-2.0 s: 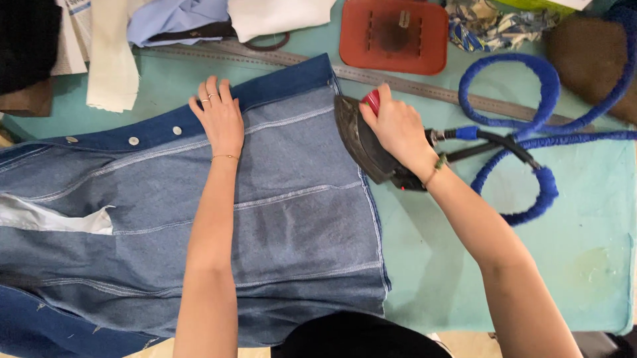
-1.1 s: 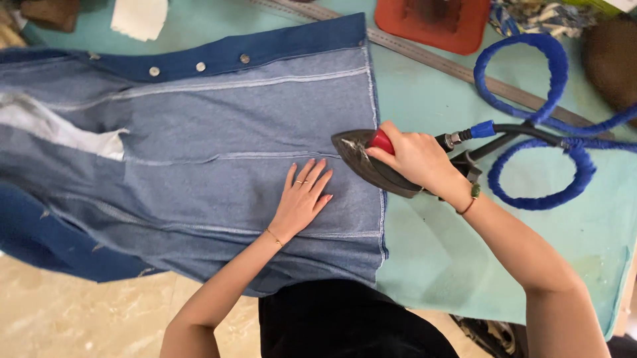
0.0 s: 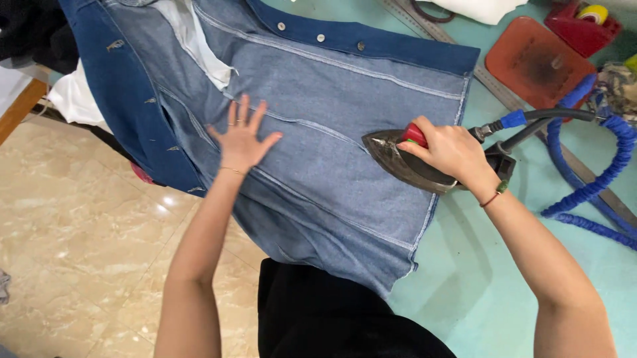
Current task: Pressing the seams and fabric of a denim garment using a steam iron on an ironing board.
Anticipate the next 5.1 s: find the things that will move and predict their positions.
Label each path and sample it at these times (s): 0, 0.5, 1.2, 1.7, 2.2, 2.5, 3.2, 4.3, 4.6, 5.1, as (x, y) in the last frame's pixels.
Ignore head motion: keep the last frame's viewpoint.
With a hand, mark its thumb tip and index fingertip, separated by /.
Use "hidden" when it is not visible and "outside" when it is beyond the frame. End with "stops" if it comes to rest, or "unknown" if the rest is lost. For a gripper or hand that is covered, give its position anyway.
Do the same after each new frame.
steam iron with red handle: (423, 160) (418, 157) (380, 154) (349, 145) (344, 145) (345, 144) (307, 131) (349, 151) (370, 170) (394, 166)
left hand: (283, 137)/(266, 104) (336, 175)/(327, 139) (287, 144)/(280, 112) (247, 126)/(230, 101) (283, 121)/(221, 97) (278, 123)/(222, 99) (230, 121)/(223, 99) (230, 122)/(207, 94) (261, 135)/(249, 108) (272, 142)/(267, 117)
right hand: (399, 146)/(417, 129) (393, 144)/(412, 126) (352, 143)/(372, 128) (319, 130)/(340, 117) (314, 131)/(331, 116) (314, 129)/(330, 113) (270, 119)/(292, 101) (322, 134)/(341, 119) (346, 161)/(365, 146) (361, 147)/(378, 131)

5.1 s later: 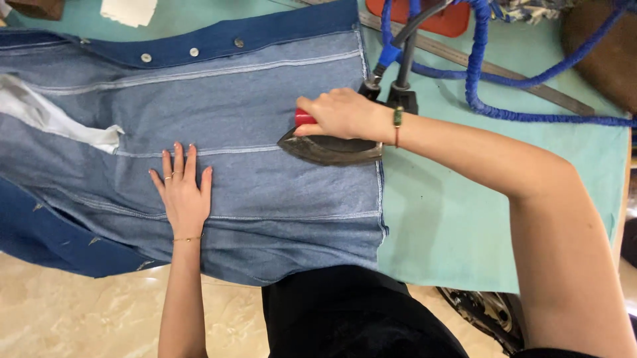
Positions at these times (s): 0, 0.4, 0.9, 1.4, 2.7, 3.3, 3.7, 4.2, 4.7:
steam iron with red handle: (338, 137) (385, 145) (391, 143) (407, 143) (235, 131) (170, 126) (208, 123) (255, 125) (321, 159)
left hand: (211, 168)/(192, 146) (207, 169)/(191, 151) (207, 169)/(190, 152) (207, 169)/(190, 152) (189, 182)/(177, 170) (181, 180)/(175, 177) (178, 180)/(175, 180) (181, 180)/(175, 178) (188, 178)/(170, 163)
right hand: (298, 135)/(308, 110) (367, 144)/(378, 126) (375, 144)/(390, 123) (393, 120)/(414, 112) (207, 132)/(223, 107) (126, 122)/(143, 92) (167, 115)/(185, 90) (218, 120)/(242, 96) (290, 142)/(307, 128)

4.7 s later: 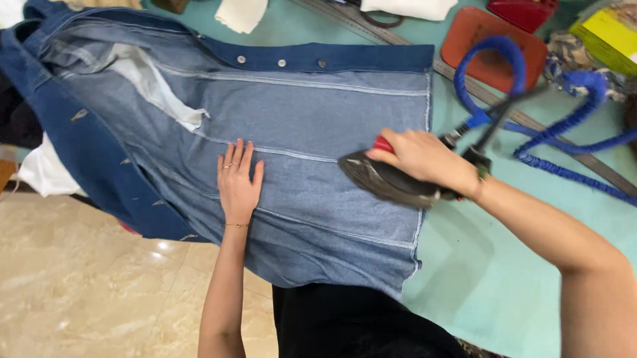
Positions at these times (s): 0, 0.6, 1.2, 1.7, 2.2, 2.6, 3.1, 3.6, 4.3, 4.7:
steam iron with red handle: (398, 175) (527, 251) stops
blue denim garment: (229, 144) (229, 144) (229, 144) (229, 144) (265, 156) (244, 168) (225, 195) (228, 204) (229, 207) (222, 209)
loose white thread: hidden hidden hidden hidden hidden hidden (304, 158) (293, 170) (325, 117) (325, 127)
left hand: (261, 162)/(249, 144) (265, 159)/(257, 146) (253, 164)/(231, 148) (202, 130)/(180, 104) (94, 73)/(72, 48) (17, 128)/outside (65, 209)/(106, 185) (121, 262)/(137, 241) (178, 273)/(199, 259) (207, 293)/(226, 275)
right hand: (370, 152)/(385, 144) (533, 214)/(547, 218) (437, 177)/(452, 148) (344, 104)/(344, 79) (332, 69)/(328, 50) (373, 144)/(373, 140) (290, 311)/(291, 298) (261, 235)/(249, 221) (322, 140)/(312, 124) (301, 175)/(295, 162)

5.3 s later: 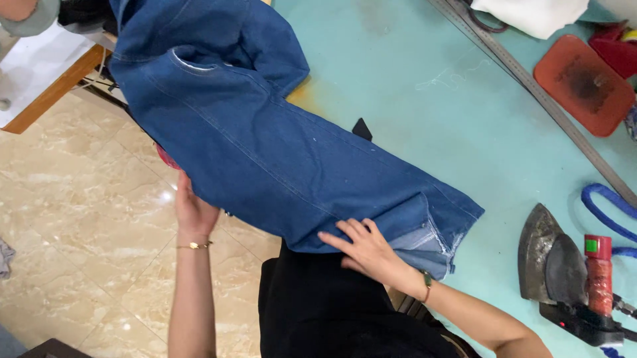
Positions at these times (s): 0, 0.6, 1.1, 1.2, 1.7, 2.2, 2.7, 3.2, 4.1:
blue denim garment: (264, 144) (306, 124) (290, 159) (291, 157) (281, 161) (299, 156) (310, 157) (311, 147) (354, 154)
black fabric strip: (361, 129) (391, 145) (411, 156) (407, 163) (464, 111) (478, 134) (502, 145) (503, 120) (508, 32)
left hand: (182, 170)/(205, 153) (268, 40)/(283, 39) (226, 118)/(269, 103) (217, 120)/(264, 102) (178, 141)/(239, 95) (227, 114)/(247, 91) (229, 82)/(255, 75) (218, 78)/(255, 65) (273, 3)/outside
right hand: (342, 264)/(328, 233) (475, 183)/(478, 171) (409, 158)/(420, 152) (401, 170)/(412, 162) (625, 41)/(628, 47) (445, 165)/(446, 129) (477, 187)/(467, 169) unknown

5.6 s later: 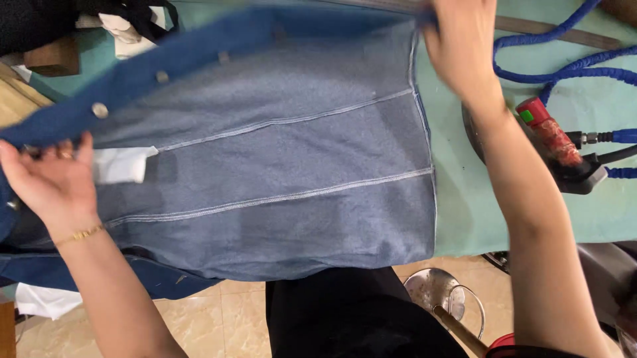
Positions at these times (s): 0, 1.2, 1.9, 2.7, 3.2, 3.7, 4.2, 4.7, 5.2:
blue denim garment: (234, 154) (210, 205) (228, 146) (231, 187) (231, 148) (204, 146) (216, 180) (233, 136) (232, 132)
left hand: (5, 152)/(27, 137) (67, 259)/(73, 234) (222, 133)/(197, 99) (111, 264)/(27, 303) (7, 119)/outside (87, 265)/(46, 271) (116, 256)/(140, 232) (170, 214)/(168, 203) (161, 171)/(173, 156)

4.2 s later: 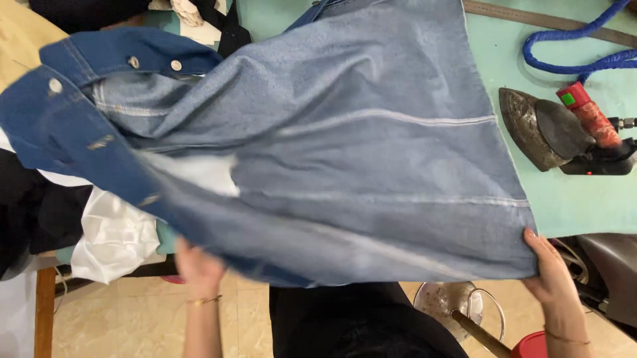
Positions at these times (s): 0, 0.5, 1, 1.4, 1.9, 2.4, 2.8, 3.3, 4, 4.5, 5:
blue denim garment: (279, 164) (288, 131) (294, 124) (254, 98) (256, 124) (262, 131) (278, 124) (265, 133) (298, 141) (302, 129) (302, 131)
left hand: (181, 227)/(202, 208) (233, 192)/(230, 183) (219, 157)/(228, 145) (189, 153)/(203, 143) (95, 209)/(119, 195) (89, 209)/(117, 194) (189, 240)/(179, 231) (205, 233)/(202, 229) (200, 269)/(192, 276) (345, 151)/(330, 124) (303, 99)/(295, 86)
right hand: (526, 231)/(512, 227) (310, 232)/(315, 179) (291, 196)/(278, 154) (272, 203)/(265, 164) (275, 215)/(259, 185) (299, 260)/(286, 228) (500, 208)/(514, 201) (491, 208)/(495, 207) (495, 211)/(505, 196) (491, 120)/(493, 107) (465, 27)/(470, 30)

